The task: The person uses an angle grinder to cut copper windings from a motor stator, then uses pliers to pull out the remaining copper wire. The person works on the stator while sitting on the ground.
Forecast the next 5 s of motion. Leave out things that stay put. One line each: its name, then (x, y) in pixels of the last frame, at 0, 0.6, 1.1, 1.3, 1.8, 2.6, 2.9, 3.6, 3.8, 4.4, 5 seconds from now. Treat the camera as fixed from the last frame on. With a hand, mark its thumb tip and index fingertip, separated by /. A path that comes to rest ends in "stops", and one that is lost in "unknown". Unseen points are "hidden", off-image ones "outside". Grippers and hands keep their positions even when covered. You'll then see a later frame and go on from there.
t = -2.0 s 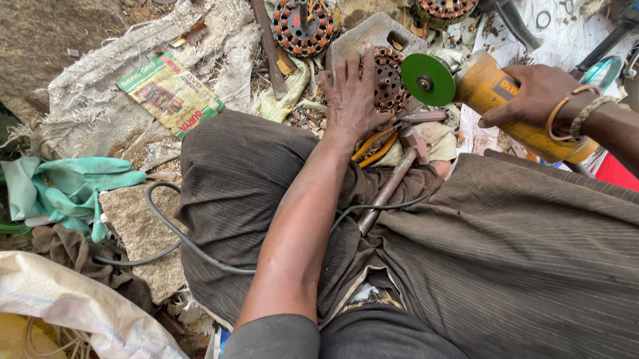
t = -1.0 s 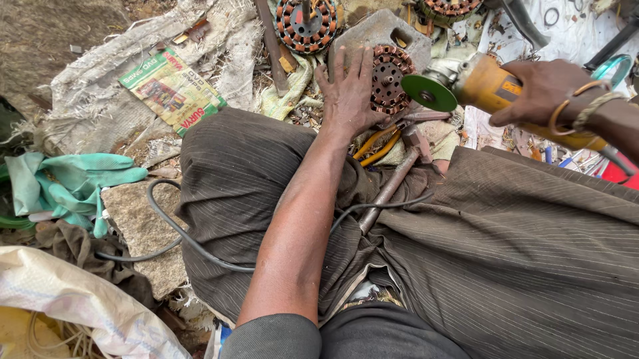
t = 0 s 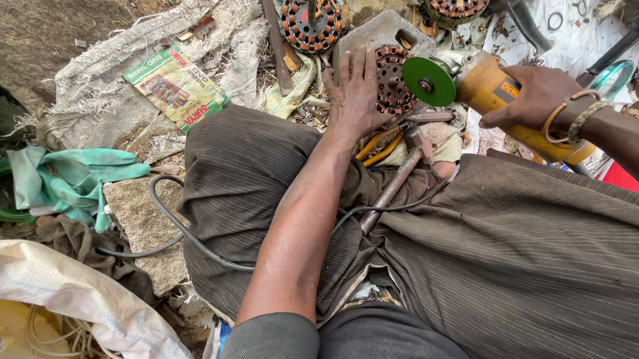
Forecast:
yellow angle grinder with green disc: (496, 94) (499, 94) (511, 95) (504, 93) (491, 86) (520, 91) (518, 91) (490, 87) (486, 85) (523, 88) (496, 88)
left hand: (393, 123)/(368, 49) (394, 124)/(368, 53) (397, 127)/(381, 41) (401, 125)/(377, 45) (397, 119)/(373, 42) (396, 125)/(376, 40) (399, 123)/(367, 45) stops
right hand: (482, 127)/(505, 100) (498, 131)/(520, 103) (499, 132)/(522, 100) (490, 129)/(514, 101) (484, 120)/(505, 86) (511, 125)/(529, 86) (505, 126)/(523, 96) (479, 120)/(501, 91) (477, 119)/(492, 81) (508, 125)/(536, 92) (486, 123)/(506, 96)

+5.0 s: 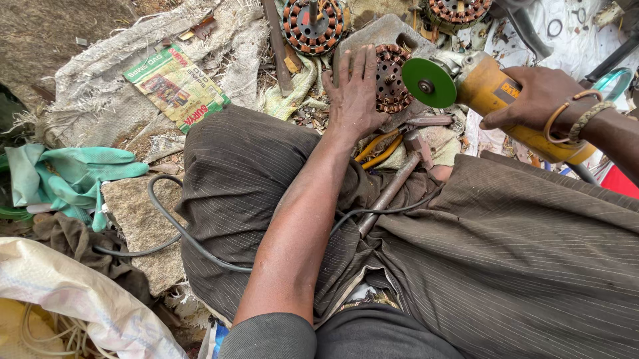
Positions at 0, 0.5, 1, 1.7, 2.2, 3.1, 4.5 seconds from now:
yellow angle grinder with green disc: (495, 93) (488, 89) (522, 100) (493, 95) (485, 85) (511, 96) (519, 95)
left hand: (386, 123)/(368, 48) (389, 123)/(367, 48) (394, 119)/(361, 49) (385, 121)/(367, 44) (385, 121)/(368, 45) (392, 123)/(373, 41) (398, 131)/(369, 54)
right hand: (485, 128)/(505, 101) (478, 120)/(494, 80) (508, 134)/(526, 104) (482, 128)/(501, 99) (476, 117)/(491, 78) (498, 133)/(518, 107) (505, 130)/(527, 101)

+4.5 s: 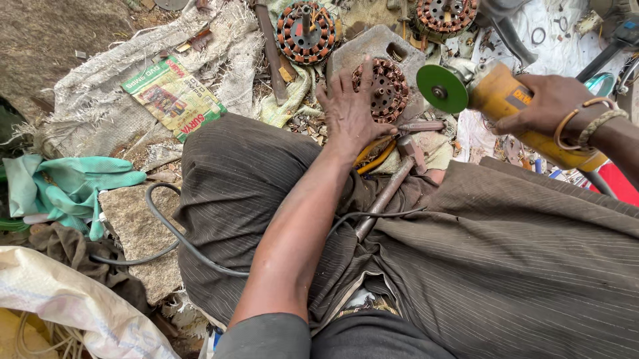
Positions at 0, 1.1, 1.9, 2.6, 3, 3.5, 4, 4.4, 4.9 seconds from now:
yellow angle grinder with green disc: (506, 100) (471, 96) (496, 104) (475, 99) (477, 106) (504, 107) (479, 102) (474, 100) (488, 103)
right hand: (494, 133)/(515, 105) (464, 129)/(477, 96) (486, 138)/(507, 114) (470, 132)/(483, 99) (472, 137)/(485, 100) (492, 138)/(511, 114) (473, 134)/(488, 99) (469, 132)/(483, 99) (486, 137)/(496, 100)

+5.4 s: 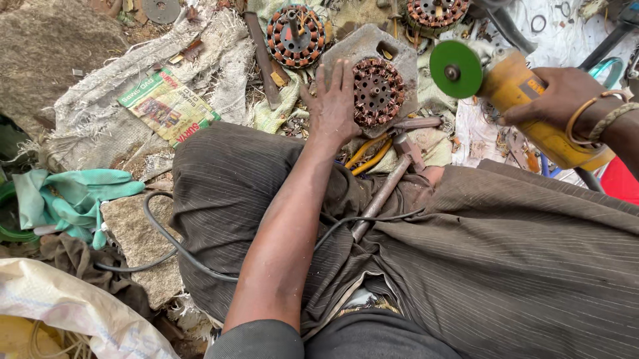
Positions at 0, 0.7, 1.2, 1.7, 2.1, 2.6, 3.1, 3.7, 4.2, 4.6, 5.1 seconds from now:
yellow angle grinder with green disc: (519, 92) (621, 58) (539, 135) outside outside outside stops
round copper-wound stator: (375, 92) (375, 92) (375, 92) (375, 92) (375, 92) (375, 92) (370, 88) (369, 92) outside outside outside
left hand: (359, 134)/(344, 66) (559, 174)/(516, 137) (492, 219)/(446, 178) (280, 25)/(244, 4) (192, 7)/(157, 12) (361, 227)/(328, 199) (288, 236)/(275, 212) (143, 271)/(128, 262) (319, 311)/(308, 278) (318, 318)/(319, 302) (307, 27)/(284, 12)
right hand: (505, 124)/(530, 102) (610, 40)/(570, 34) (509, 139)/(489, 130) (476, 151)/(459, 124) (457, 153)/(441, 137) (429, 154)/(433, 129) (357, 130)/(371, 52) (358, 132)/(368, 54) (412, 54)/(424, 1) (451, 195)/(437, 164) (439, 182)/(431, 164)

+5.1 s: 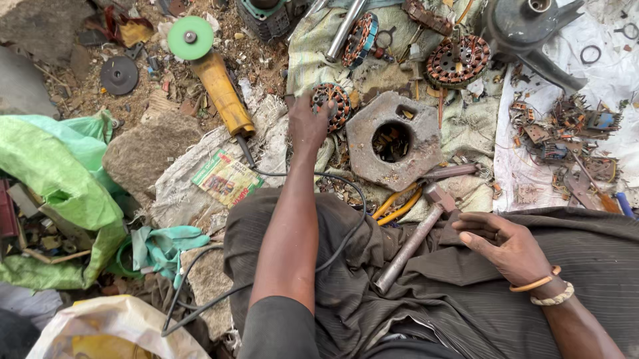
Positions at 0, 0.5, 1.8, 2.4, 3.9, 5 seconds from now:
copper-wound stator with dark core and shaft: (329, 107) (323, 104) (332, 106) (363, 125) (460, 119) (460, 119)
copper-wound stator with blue rim: (359, 39) (359, 39) (359, 39) (359, 39) (358, 63) (417, 152)
left hand: (333, 102)/(315, 92) (288, 86)/(303, 92) (312, 97)/(323, 91) (332, 93)/(346, 101) (353, 70)/(347, 85) (407, 159)/(399, 140)
right hand: (464, 237)/(458, 217) (454, 229)/(456, 211) (448, 234)/(454, 214) (444, 202)/(444, 185) (457, 234)/(455, 210) (446, 159)/(446, 155)

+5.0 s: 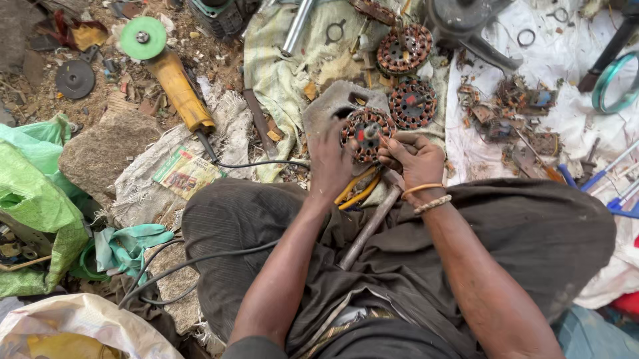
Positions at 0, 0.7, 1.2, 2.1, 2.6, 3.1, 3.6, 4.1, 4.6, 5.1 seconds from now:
yellow-handled pliers: (359, 186) (366, 178) (364, 175) (414, 140) stops
blue-handled pliers: hidden hidden hidden hidden hidden hidden (408, 183) (392, 190) (390, 185) (389, 183)
left hand: (357, 142)/(348, 124) (350, 199)/(349, 195) (357, 196)/(356, 189) (391, 234)/(394, 202) (351, 153)/(352, 141) (367, 116)/(364, 119) (382, 121)/(377, 110) (383, 118)/(384, 111) (380, 114)/(384, 111) (383, 111)/(383, 107)
right hand: (391, 138)/(392, 135) (499, 146)/(495, 142) (562, 175)/(562, 164) (498, 212)/(510, 216) (625, 193)/(630, 190) unknown

